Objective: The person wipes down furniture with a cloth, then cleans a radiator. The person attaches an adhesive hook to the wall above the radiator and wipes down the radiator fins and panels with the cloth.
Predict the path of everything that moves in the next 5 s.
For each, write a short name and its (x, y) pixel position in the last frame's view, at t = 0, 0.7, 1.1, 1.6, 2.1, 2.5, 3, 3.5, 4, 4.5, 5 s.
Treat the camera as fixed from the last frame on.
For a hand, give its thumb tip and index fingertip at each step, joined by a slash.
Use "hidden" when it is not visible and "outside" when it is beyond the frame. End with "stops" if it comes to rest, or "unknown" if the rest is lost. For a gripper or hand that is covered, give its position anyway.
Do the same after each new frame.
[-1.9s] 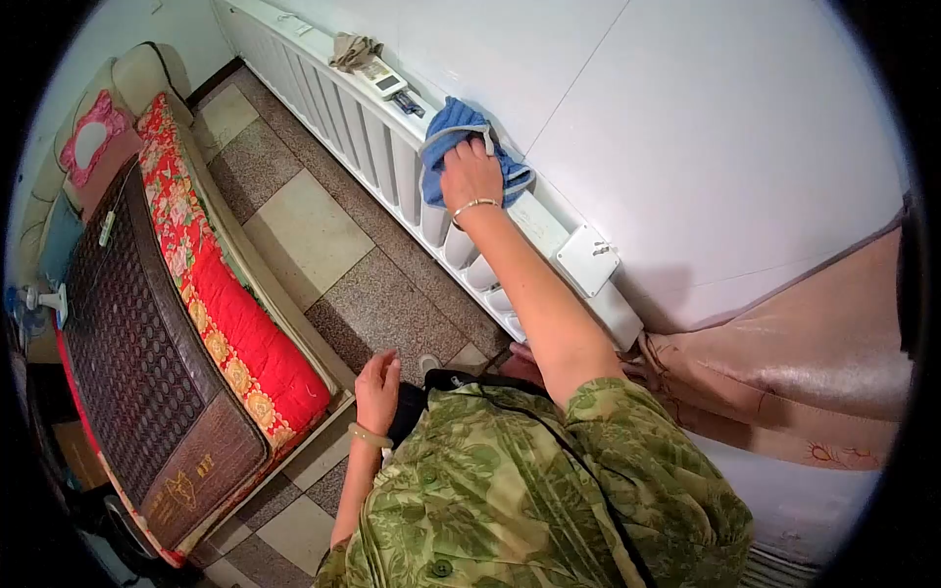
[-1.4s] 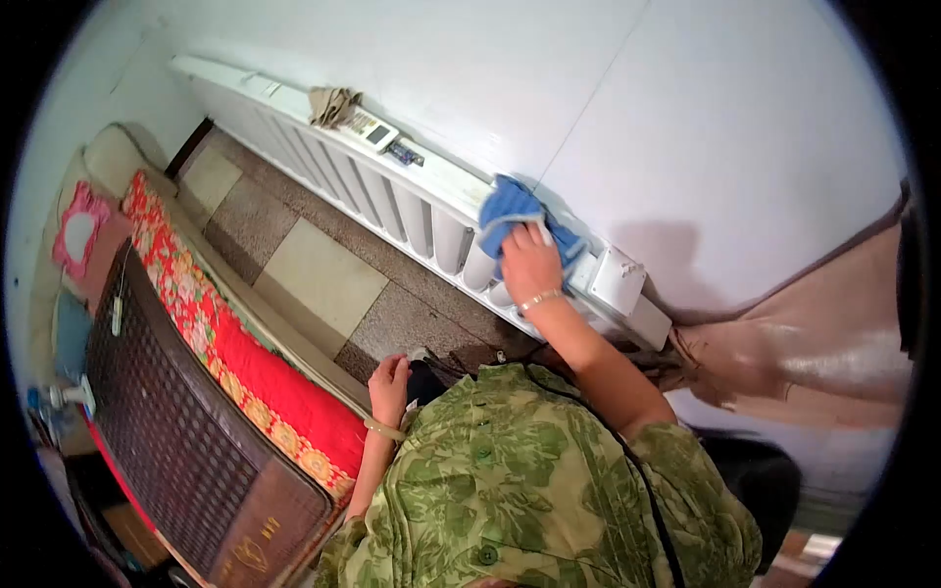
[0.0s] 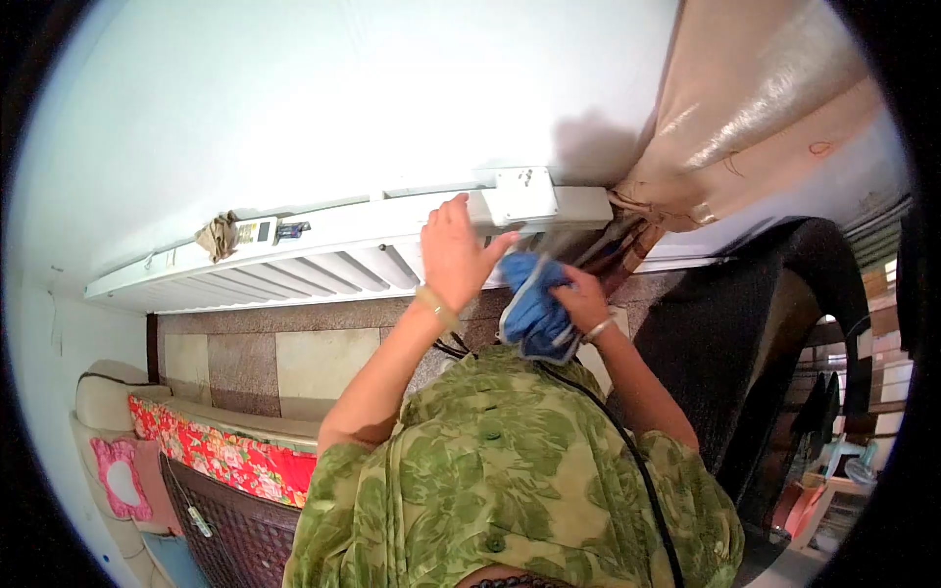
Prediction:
blue cleaning cloth: (535, 304) (549, 188) (538, 204) (509, 212) (429, 212) (590, 209) (361, 220) (572, 212) (582, 247) (580, 306) (582, 280)
white square box: (525, 196) (514, 191) (510, 188) (476, 228) (407, 297) (340, 344) (321, 357) (350, 321) (476, 227) (577, 200) (580, 199)
left hand: (509, 233)/(463, 195) (522, 216)/(491, 184) (507, 204)/(487, 175) (473, 241)/(465, 227) (390, 300)/(395, 286) (329, 354)/(332, 341) (315, 373)/(315, 359) (339, 337)/(338, 322) (465, 230)/(452, 218) (570, 201)/(551, 201) (511, 207)/(484, 193)
right hand: (546, 293)/(541, 278) (530, 205)/(541, 194) (527, 210)/(532, 201) (531, 206)/(517, 173) (427, 237)/(405, 208) (594, 221)/(590, 193) (362, 244)/(338, 222) (576, 229)/(562, 202) (595, 257)/(596, 231) (587, 297)/(588, 281) (601, 258)/(599, 241)

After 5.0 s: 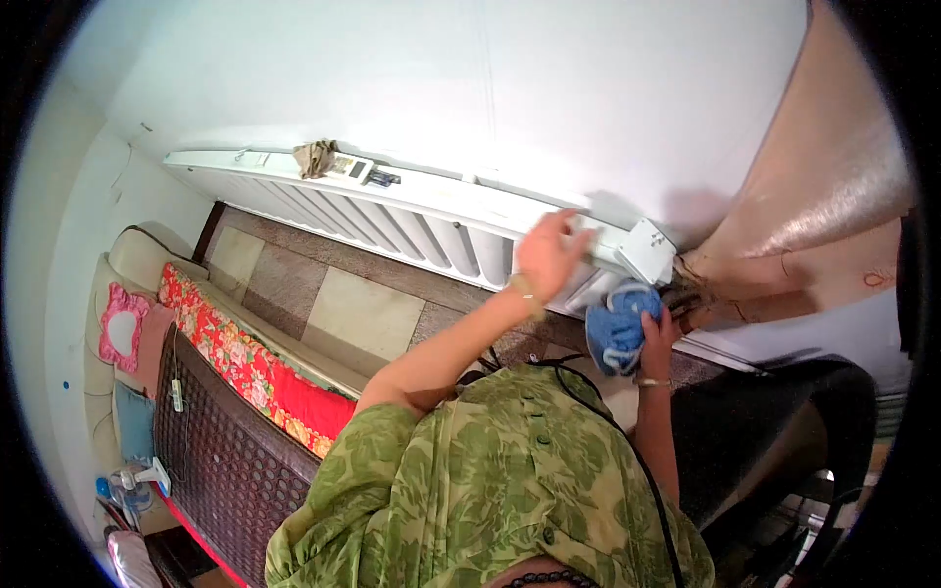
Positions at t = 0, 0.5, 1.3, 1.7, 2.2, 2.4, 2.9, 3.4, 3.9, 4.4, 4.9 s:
blue cleaning cloth: (620, 326) (545, 331) (514, 312) (553, 311) (543, 332) (530, 331) (529, 333) (526, 330) (509, 322) (422, 261) (417, 288)
crumpled beige rag: (315, 157) (314, 154) (436, 161) (587, 226) (576, 226) stops
white remote control: (348, 168) (348, 168) (348, 168) (348, 168) (352, 169) (357, 170) (327, 171) (523, 213) stops
left hand: (581, 232)/(563, 211) (322, 163)/(298, 152) (412, 184)/(407, 164) (557, 253)/(565, 234) (337, 187)/(348, 154) (336, 182)/(349, 151) (330, 192)/(323, 167) (506, 222)/(515, 191) (378, 185)/(384, 162) (371, 181)/(366, 170) (380, 182)/(374, 173)
right hand: (645, 313)/(650, 298) (556, 320)/(558, 302) (522, 300)/(526, 284) (565, 294)/(572, 279) (551, 319)/(553, 303) (532, 320)/(533, 307) (531, 321)/(536, 305) (528, 319)/(533, 303) (513, 318)/(517, 299) (431, 259)/(432, 230) (421, 279)/(422, 258)

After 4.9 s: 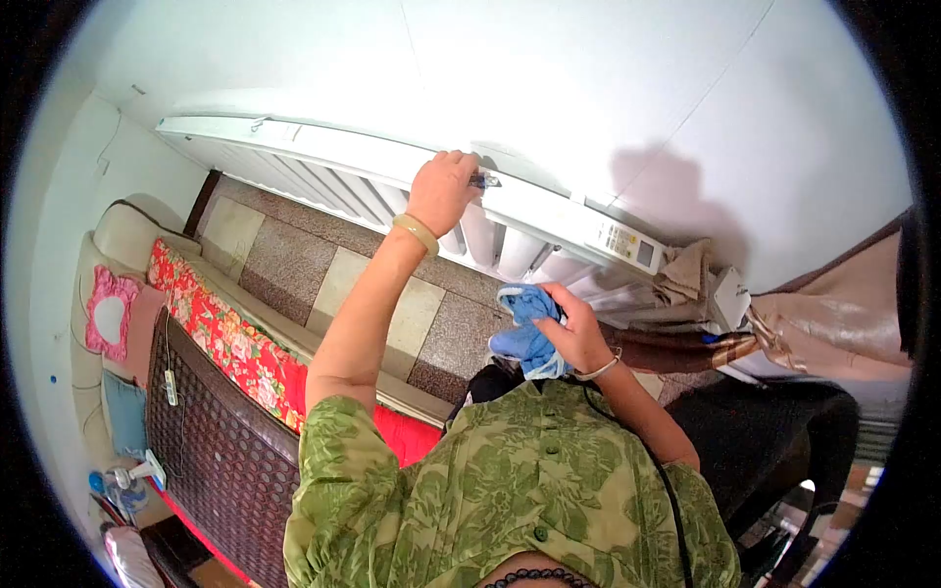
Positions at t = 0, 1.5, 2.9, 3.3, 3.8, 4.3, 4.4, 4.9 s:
blue cleaning cloth: (529, 329) (501, 283) (417, 169) (312, 141) (387, 160) (532, 226) (508, 265) (517, 351)
flat metal blade: (490, 181) (476, 177) (332, 196) (280, 291) (293, 255) (409, 179) (452, 180) (571, 218)
small dark blue pens: (476, 181) (449, 168) (310, 215) (270, 313) (278, 276) (365, 188) (410, 180) (552, 193)
left hand: (476, 188)/(470, 174) (463, 177)/(460, 160) (324, 207)/(321, 213) (279, 294)/(278, 299) (290, 262)/(288, 265) (386, 190)/(379, 193) (430, 188)/(420, 189) (561, 217)/(548, 208)
right hand: (537, 321)/(534, 293) (512, 275)/(520, 254) (409, 192)/(398, 160) (305, 163)/(295, 139) (387, 182)/(371, 155) (520, 249)/(523, 217) (510, 287)/(515, 260) (528, 361)/(537, 338)

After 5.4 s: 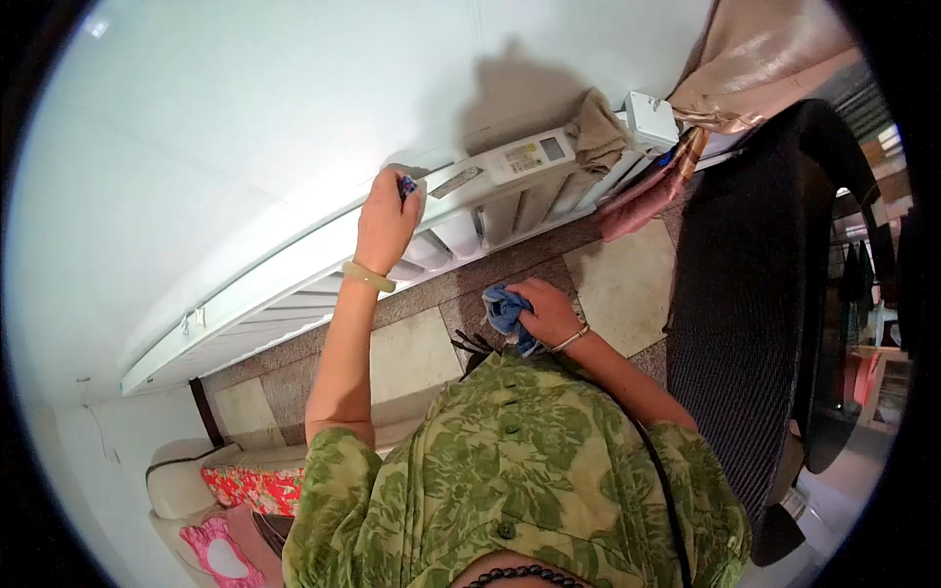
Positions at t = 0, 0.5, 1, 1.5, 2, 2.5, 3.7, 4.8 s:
blue cleaning cloth: (509, 313) (491, 320) (463, 335) (454, 341) (403, 328) (241, 303) (227, 310) (229, 308)
small white plastic piece: (200, 318) (200, 318) (197, 316) (257, 285) (366, 223) stops
left hand: (422, 189)/(406, 180) (406, 213)/(391, 185) (205, 318)/(193, 319) (255, 299)/(251, 291) (321, 271)/(304, 257) (349, 469)/(348, 467) (180, 331)/(173, 330) (200, 336)/(195, 326)
right hand: (523, 314)/(512, 290) (497, 316)/(478, 297) (465, 331)/(448, 315) (456, 338)/(441, 322) (404, 334)/(373, 313) (241, 325)/(215, 313) stops

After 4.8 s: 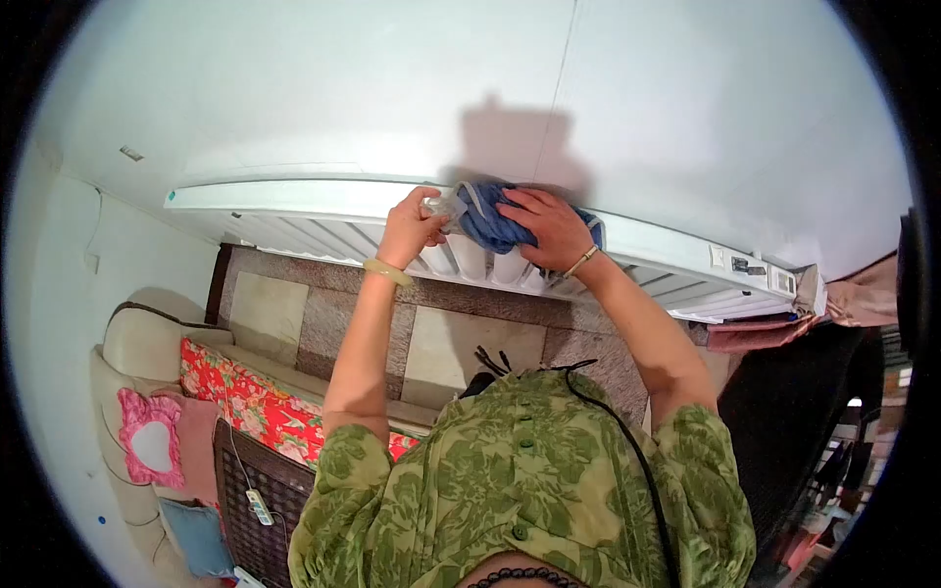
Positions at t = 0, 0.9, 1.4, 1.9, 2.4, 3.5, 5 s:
blue cleaning cloth: (503, 218) (560, 201) (545, 206) (548, 215) stops
clear adhesive hook: (444, 209) (450, 205) (491, 182) (531, 178) (577, 174) (638, 185) (735, 152)
left hand: (446, 218)/(440, 202) (448, 213)/(442, 208) (477, 191)/(475, 172) (519, 188)/(509, 151) (563, 171)/(556, 151) (636, 192)/(635, 185) (728, 178)/(711, 170)
right hand: (529, 245)/(505, 207) (591, 210)/(581, 178) (576, 224)/(587, 190) (538, 218)/(544, 201) (603, 186)/(614, 172) (644, 206)/(639, 199) (746, 178)/(752, 169)

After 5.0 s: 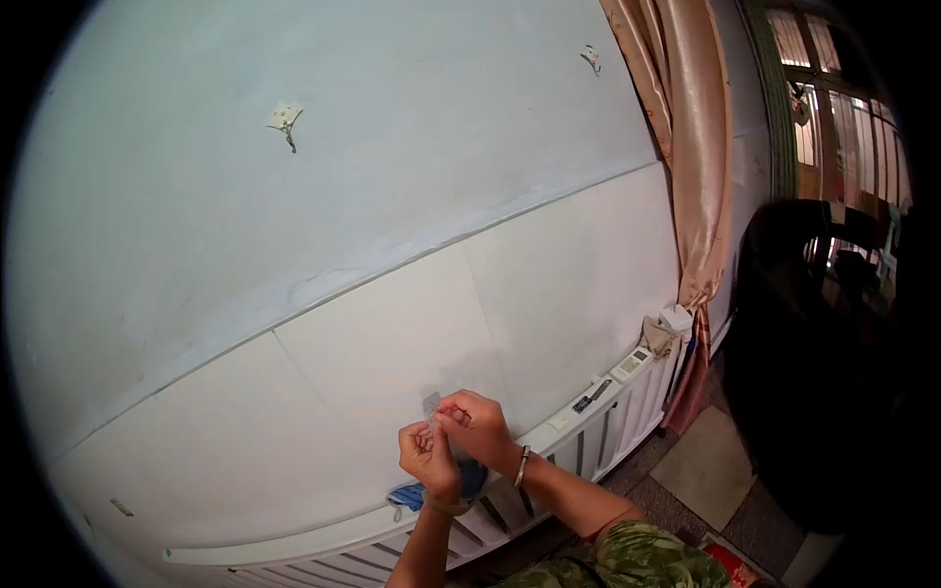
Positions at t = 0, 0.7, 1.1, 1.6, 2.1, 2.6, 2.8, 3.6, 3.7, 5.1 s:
clear adhesive hook: (432, 406) (501, 264) (494, 249) (493, 250) (494, 257) (493, 258) (495, 254) (490, 260) (489, 260) (534, 297)
left hand: (439, 422)/(428, 427) (347, 389)/(339, 380) stops
right hand: (442, 414)/(443, 405) (509, 264)/(514, 264) (502, 250)/(505, 248) (498, 247)/(506, 246) (500, 266)/(507, 251) (497, 270)/(501, 267) (499, 267)/(503, 264) (496, 267)/(497, 257) (496, 266)/(495, 258) (544, 306)/(534, 295)

